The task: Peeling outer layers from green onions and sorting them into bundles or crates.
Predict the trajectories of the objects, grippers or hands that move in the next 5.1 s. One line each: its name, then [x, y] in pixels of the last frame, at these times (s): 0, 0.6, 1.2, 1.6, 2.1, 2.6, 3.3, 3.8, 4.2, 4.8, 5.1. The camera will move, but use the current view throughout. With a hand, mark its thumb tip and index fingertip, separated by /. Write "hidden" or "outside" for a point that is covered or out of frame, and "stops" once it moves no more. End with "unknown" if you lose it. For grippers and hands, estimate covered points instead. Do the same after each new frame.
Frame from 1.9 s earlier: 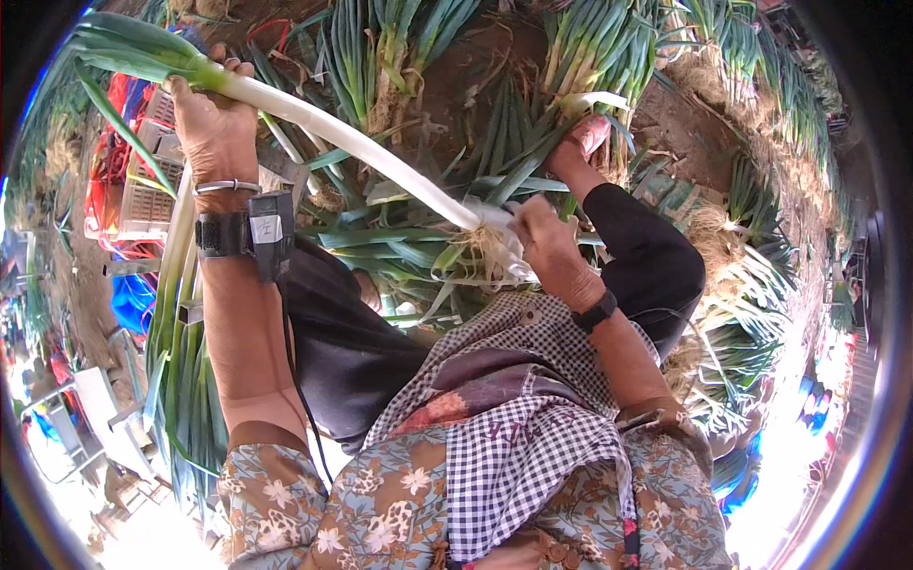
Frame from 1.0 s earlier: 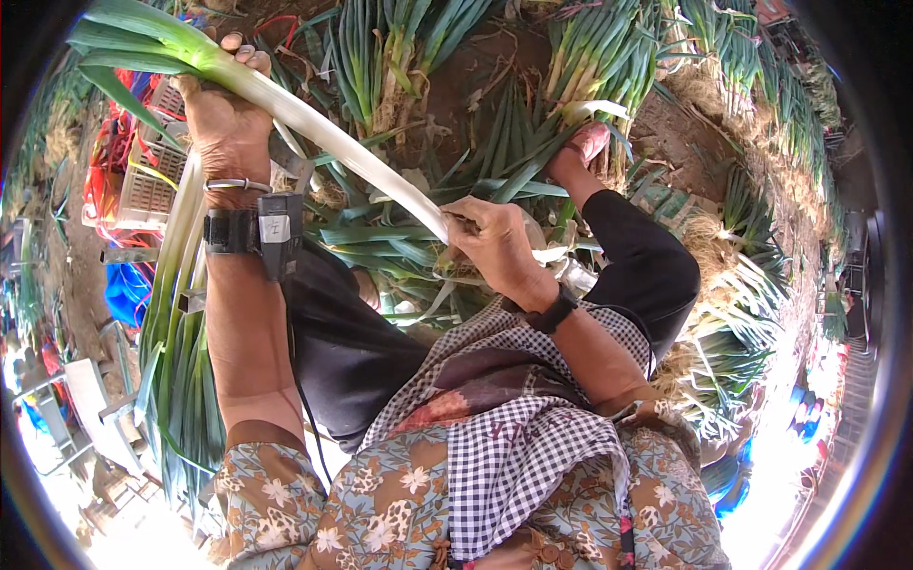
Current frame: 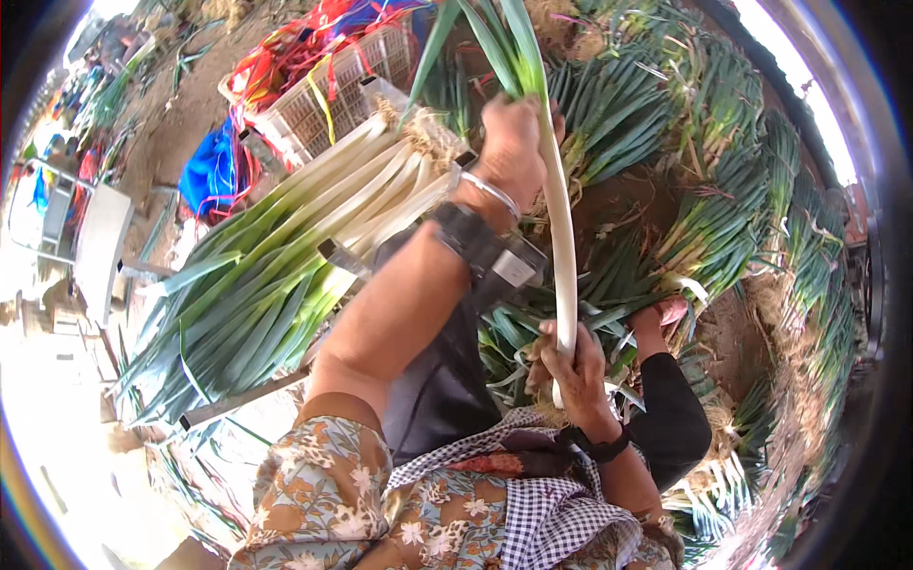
green onion with long white stalk: [548, 142] [272, 290] [291, 257] [291, 257] hidden hidden hidden hidden hidden hidden hidden
green onion with long white stalk: hidden hidden hidden hidden hidden [636, 145] [660, 173] [667, 259] [659, 271] [645, 263] [642, 259]
left hand: [536, 92]/[539, 92] [222, 304]/[247, 287] [295, 319]/[274, 274] [321, 314]/[293, 278] [268, 293]/[264, 271] [596, 149]/[597, 159] [627, 198]/[621, 216] [649, 212]/[639, 216] [664, 226]/[655, 221] [664, 203]/[654, 209] [661, 196]/[661, 227]
right hand: [542, 355]/[543, 325] [418, 185]/[398, 177] [419, 207]/[410, 203] [430, 211]/[420, 201] [417, 224]/[404, 207] [535, 246]/[530, 246] [539, 267]/[521, 265] [546, 340]/[558, 329] [624, 277]/[621, 256] [614, 271]/[613, 249] [582, 288]/[573, 279]

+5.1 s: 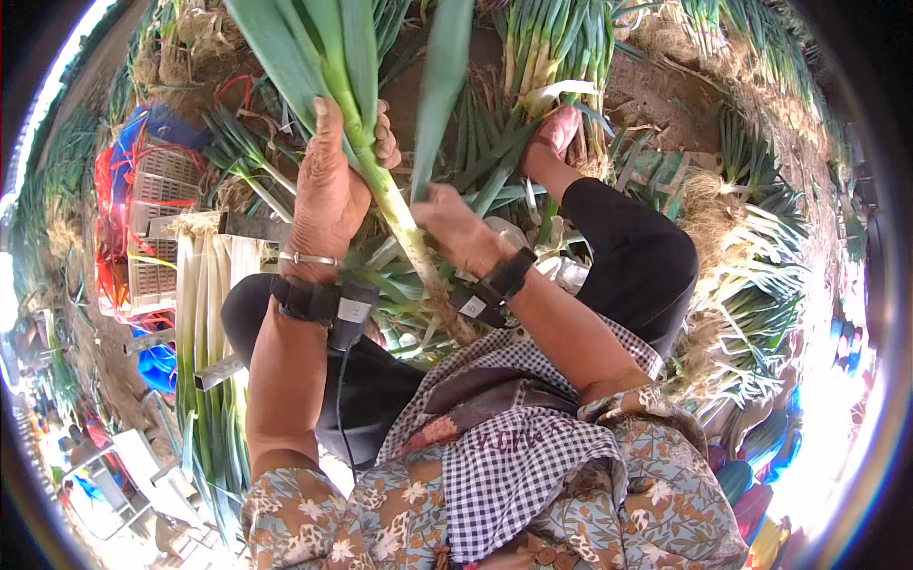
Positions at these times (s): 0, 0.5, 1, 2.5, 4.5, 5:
green onion with long white stalk: [371, 168] [352, 170] [346, 176] [308, 165] [275, 191] [303, 181]
left hand: [315, 102]/[383, 107] [275, 95]/[338, 74] [270, 102]/[329, 81] [231, 107]/[273, 88] [162, 149]/[232, 97] [184, 135]/[266, 86]
right hand: [402, 215]/[393, 212] [396, 241]/[402, 217] [394, 252]/[405, 237] [412, 307]/[397, 297] [415, 228]/[407, 237] [377, 221]/[388, 192]

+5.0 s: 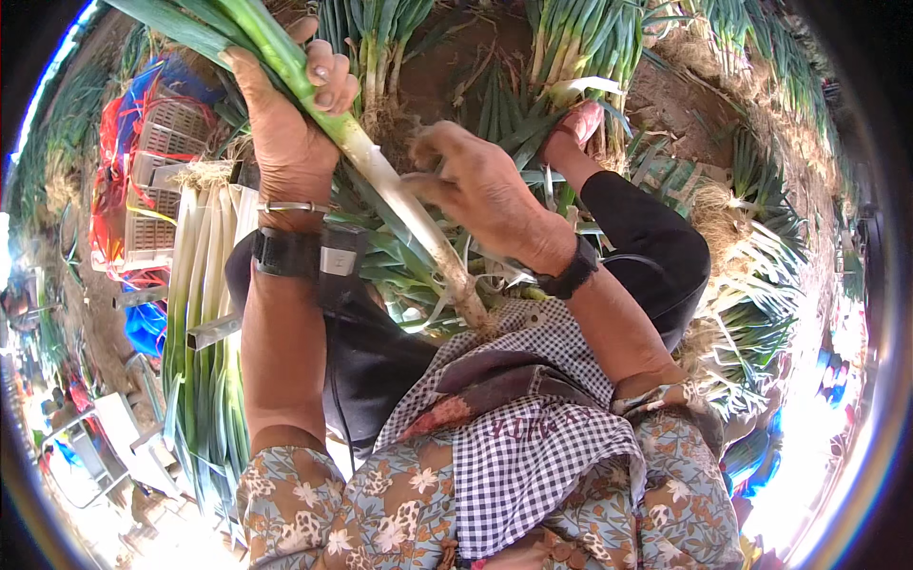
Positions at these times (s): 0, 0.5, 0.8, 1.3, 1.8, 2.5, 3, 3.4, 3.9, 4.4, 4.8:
green onion with long white stalk: [340, 128] [332, 119] [333, 121] [328, 122] [317, 126] [285, 117] [323, 120] [327, 126] [301, 89] [238, 88] [247, 97]
left hand: [225, 57]/[323, 21] [211, 54]/[301, 20] [217, 52]/[303, 23] [185, 80]/[274, 35] [171, 93]/[258, 46] [156, 92]/[237, 47] [206, 59]/[271, 43] [239, 55]/[275, 59] [233, 44]/[260, 38] [202, 66]/[215, 62] [235, 70]/[235, 71]
right hand: [413, 179]/[428, 151] [494, 258]/[496, 253] [465, 241]/[464, 223] [446, 215]/[449, 208] [441, 214]/[441, 204] [515, 245]/[511, 223] [445, 219]/[459, 200] [449, 219]/[459, 201] [471, 184]/[484, 181] [515, 220]/[517, 214] [444, 190]/[443, 174]

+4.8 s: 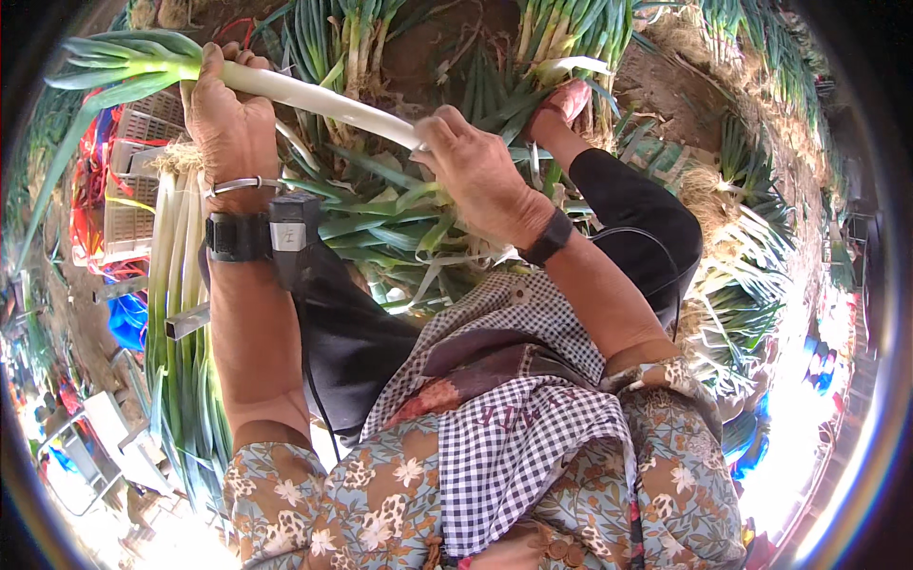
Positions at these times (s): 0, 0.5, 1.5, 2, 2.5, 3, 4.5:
green onion with long white stalk: [221, 73] [210, 93] [215, 79] [215, 106] [80, 368] [191, 349] [179, 404]
left hand: [210, 47]/[211, 49] [178, 68]/[184, 71] [181, 43]/[228, 12] [170, 73]/[210, 57] [68, 395]/[67, 367] [183, 370]/[188, 348] [202, 433]/[177, 397]
right hand: [427, 164]/[425, 146] [472, 207]/[465, 182] [376, 242]/[381, 209] [483, 331]/[491, 322] [553, 272]/[544, 256] [519, 260]/[500, 241] [286, 198]/[243, 192]

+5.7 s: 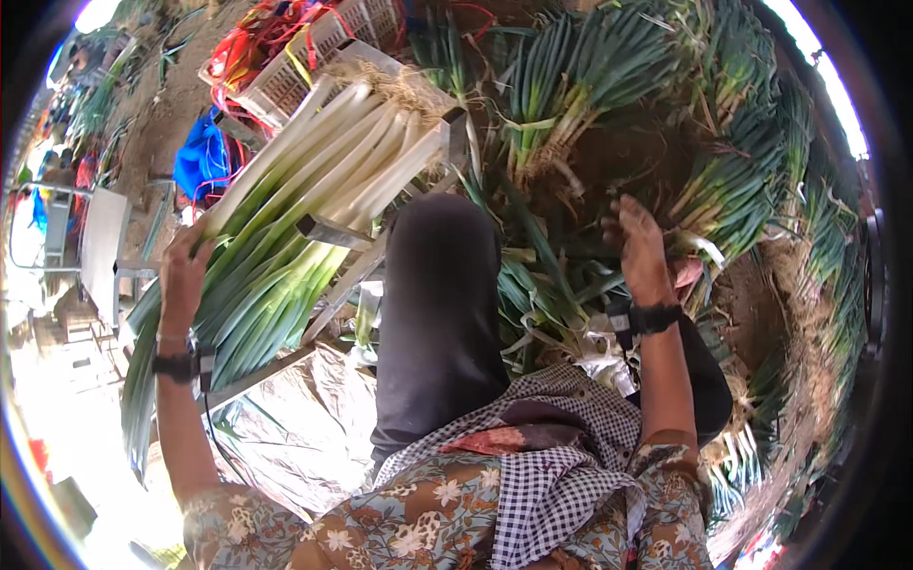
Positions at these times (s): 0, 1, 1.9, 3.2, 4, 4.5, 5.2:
green onion with long white stalk: [211, 225] [257, 174] hidden hidden hidden hidden hidden
green onion with broad leaves: hidden hidden [600, 84] [627, 197] [642, 186] [643, 200] [695, 209]
left hand: [212, 239]/[209, 215] [275, 182]/[280, 175] [568, 181]/[571, 200] [645, 157]/[644, 159] [667, 152]/[666, 158] [648, 184]/[663, 180] [688, 251]/[684, 265]
right hand: [626, 213]/[624, 197] [568, 269]/[567, 265] [560, 154]/[553, 143] [621, 221]/[614, 208] [577, 299]/[573, 298] [584, 299]/[582, 301] [613, 389]/[587, 387]

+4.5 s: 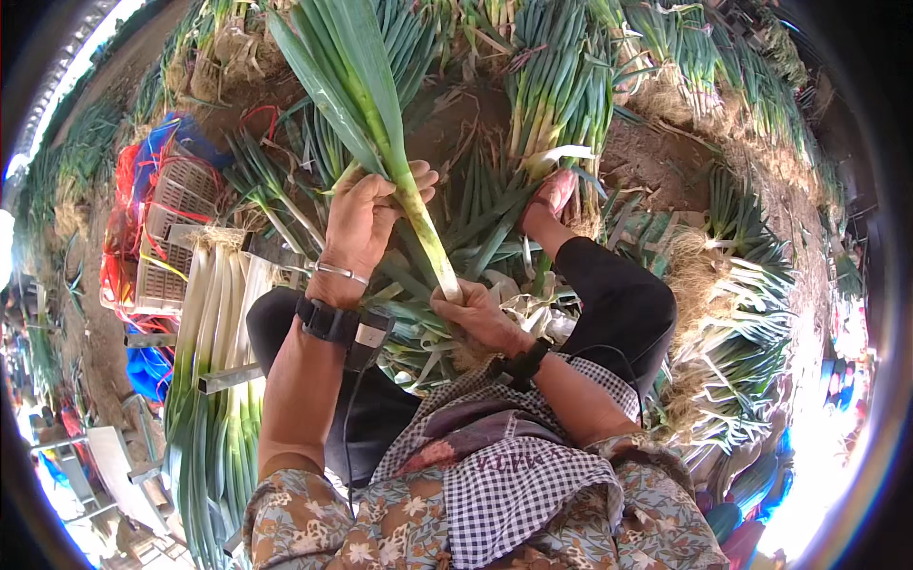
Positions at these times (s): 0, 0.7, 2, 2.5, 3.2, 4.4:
green onion with broad leaves: [408, 192] [401, 181] [381, 115] [366, 134] [369, 132] [351, 105]
left hand: [388, 183]/[408, 163] [422, 219]/[453, 224] [410, 199]/[388, 195] [370, 153]/[368, 135] [382, 154]/[382, 184] [299, 119]/[340, 97]
right hand: [432, 303]/[436, 305] [430, 386]/[427, 391] [407, 281]/[415, 287] [414, 281]/[416, 287] [406, 278]/[396, 263] [395, 303]/[389, 289]

